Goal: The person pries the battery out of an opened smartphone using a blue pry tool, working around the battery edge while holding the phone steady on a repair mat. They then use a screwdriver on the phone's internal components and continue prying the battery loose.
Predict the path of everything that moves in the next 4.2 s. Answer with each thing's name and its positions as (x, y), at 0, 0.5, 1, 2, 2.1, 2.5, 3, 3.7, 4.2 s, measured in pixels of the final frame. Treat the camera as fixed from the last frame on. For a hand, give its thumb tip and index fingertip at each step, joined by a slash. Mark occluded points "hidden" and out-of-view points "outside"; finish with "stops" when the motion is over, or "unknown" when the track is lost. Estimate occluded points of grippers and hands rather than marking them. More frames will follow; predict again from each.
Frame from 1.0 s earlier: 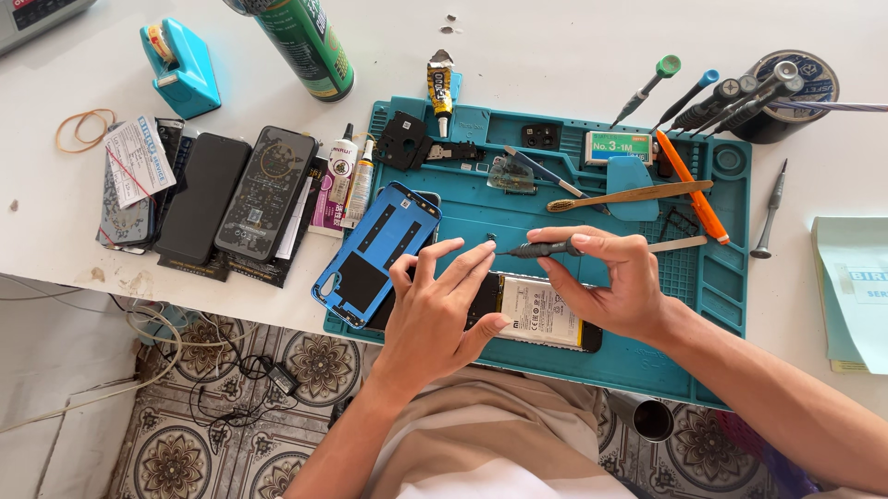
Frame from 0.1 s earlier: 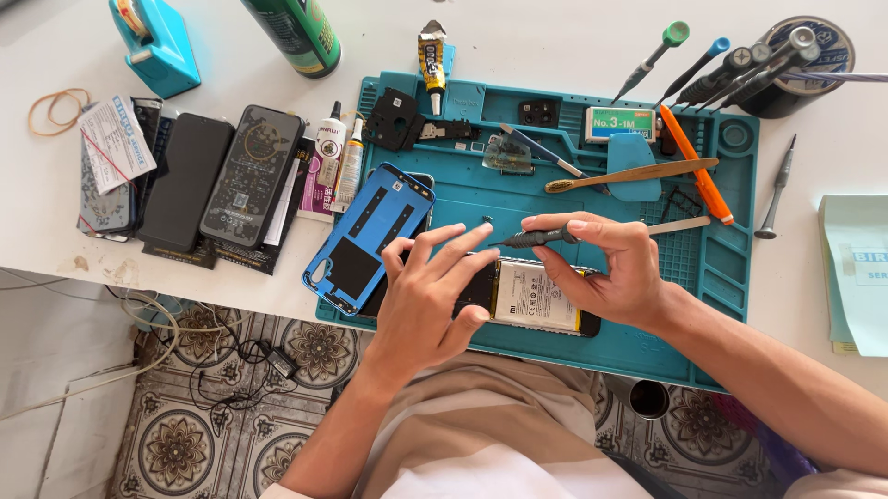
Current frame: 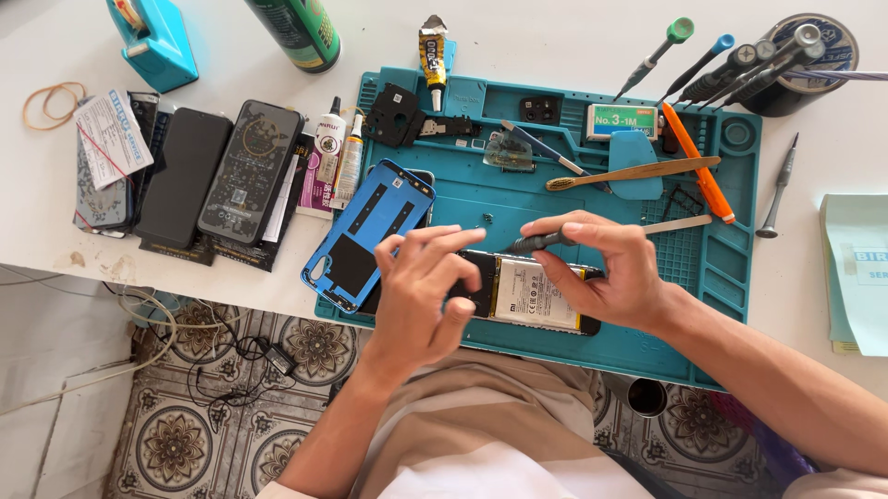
dark gray precision screwdriver: (538, 241) (519, 268) (514, 274) (506, 271) (507, 269) (514, 259) (530, 227) stops
left hand: (477, 298)/(467, 285) (423, 280)/(428, 302) (420, 282)/(431, 300) (478, 268)/(478, 237) (481, 268)/(478, 239) (490, 269)/(474, 242) (473, 263)/(474, 238) (460, 261)/(467, 221) (478, 260)/(471, 232)
right hand: (540, 261)/(565, 222) (525, 284)/(530, 253) (523, 288)/(522, 265) (517, 289)/(506, 262) (519, 287)/(513, 260) (524, 276)/(526, 241) (539, 241)/(570, 211) (532, 252)/(559, 225) (541, 251)/(571, 213)

